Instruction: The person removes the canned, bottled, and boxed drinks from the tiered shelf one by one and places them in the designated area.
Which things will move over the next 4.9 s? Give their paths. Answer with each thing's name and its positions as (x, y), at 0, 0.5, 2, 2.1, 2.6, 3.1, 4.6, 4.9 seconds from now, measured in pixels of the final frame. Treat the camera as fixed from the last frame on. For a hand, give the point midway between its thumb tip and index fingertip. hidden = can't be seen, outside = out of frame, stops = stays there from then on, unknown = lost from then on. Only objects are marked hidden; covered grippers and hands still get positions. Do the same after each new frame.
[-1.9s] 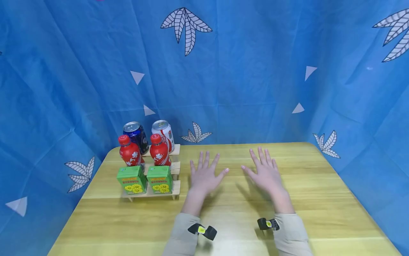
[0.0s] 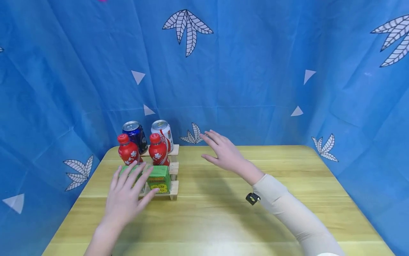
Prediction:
white and red soda can: (162, 134) (162, 134) (162, 134) (162, 134) (162, 134) (170, 135) (224, 143) (233, 147)
left hand: (157, 177) (124, 186) (131, 199) (131, 199) unknown
right hand: (203, 145) (184, 138) (162, 127) (161, 127) (161, 127) (168, 128) (224, 136) (233, 140)

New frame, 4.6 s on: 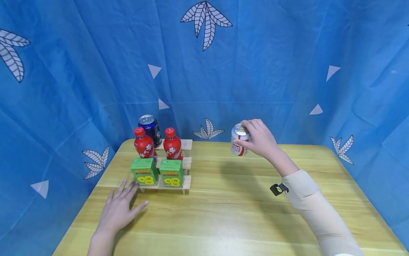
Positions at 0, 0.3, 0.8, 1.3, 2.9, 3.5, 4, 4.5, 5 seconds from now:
white and red soda can: (240, 140) (249, 144) (262, 151) (274, 155) (282, 158) stops
right hand: (238, 133) (248, 137) (261, 144) (274, 147) (274, 136) (234, 129) (204, 126) (184, 121) (168, 116)

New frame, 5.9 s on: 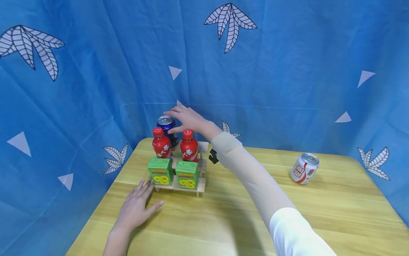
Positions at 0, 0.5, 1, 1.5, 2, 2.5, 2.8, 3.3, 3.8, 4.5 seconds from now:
dark blue soda can: (168, 130) (168, 131) (171, 129) (176, 127) (192, 125) (215, 124) (229, 126) (244, 133) (254, 141) (263, 153)
right hand: (168, 124) (166, 125) (169, 124) (175, 121) (190, 118) (213, 117) (227, 119) (242, 126) (253, 133) (261, 145)

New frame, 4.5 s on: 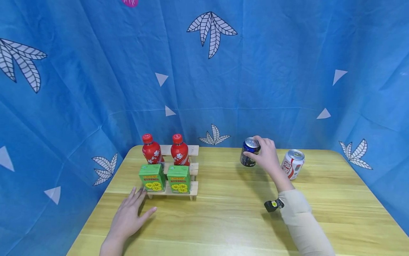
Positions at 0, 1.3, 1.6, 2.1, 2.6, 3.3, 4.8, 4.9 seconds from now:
dark blue soda can: (250, 152) (255, 161) stops
right hand: (250, 145) (256, 153) (256, 152) (251, 145) (239, 141) (215, 145) (180, 149) (180, 149)

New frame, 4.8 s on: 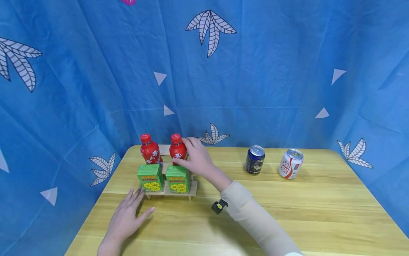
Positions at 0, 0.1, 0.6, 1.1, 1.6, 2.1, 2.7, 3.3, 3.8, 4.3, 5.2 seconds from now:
red drink bottle: (178, 151) (178, 151) (178, 151) (182, 152) (189, 152) (198, 154) (212, 158) (226, 163) (240, 165) (256, 169) (277, 174)
right hand: (179, 149) (179, 149) (178, 149) (182, 149) (188, 149) (197, 150) (212, 155) (225, 160) (238, 162) (255, 167) (276, 171)

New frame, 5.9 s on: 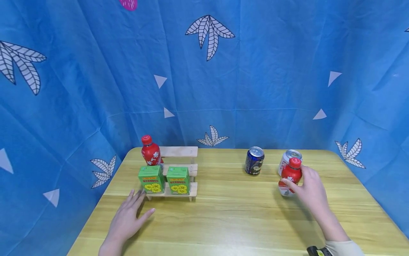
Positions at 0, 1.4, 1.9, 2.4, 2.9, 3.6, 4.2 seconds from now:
red drink bottle: (291, 177) (303, 181) stops
right hand: (289, 173) (302, 178) (306, 173) (307, 162) (295, 154) (265, 151) (235, 152)

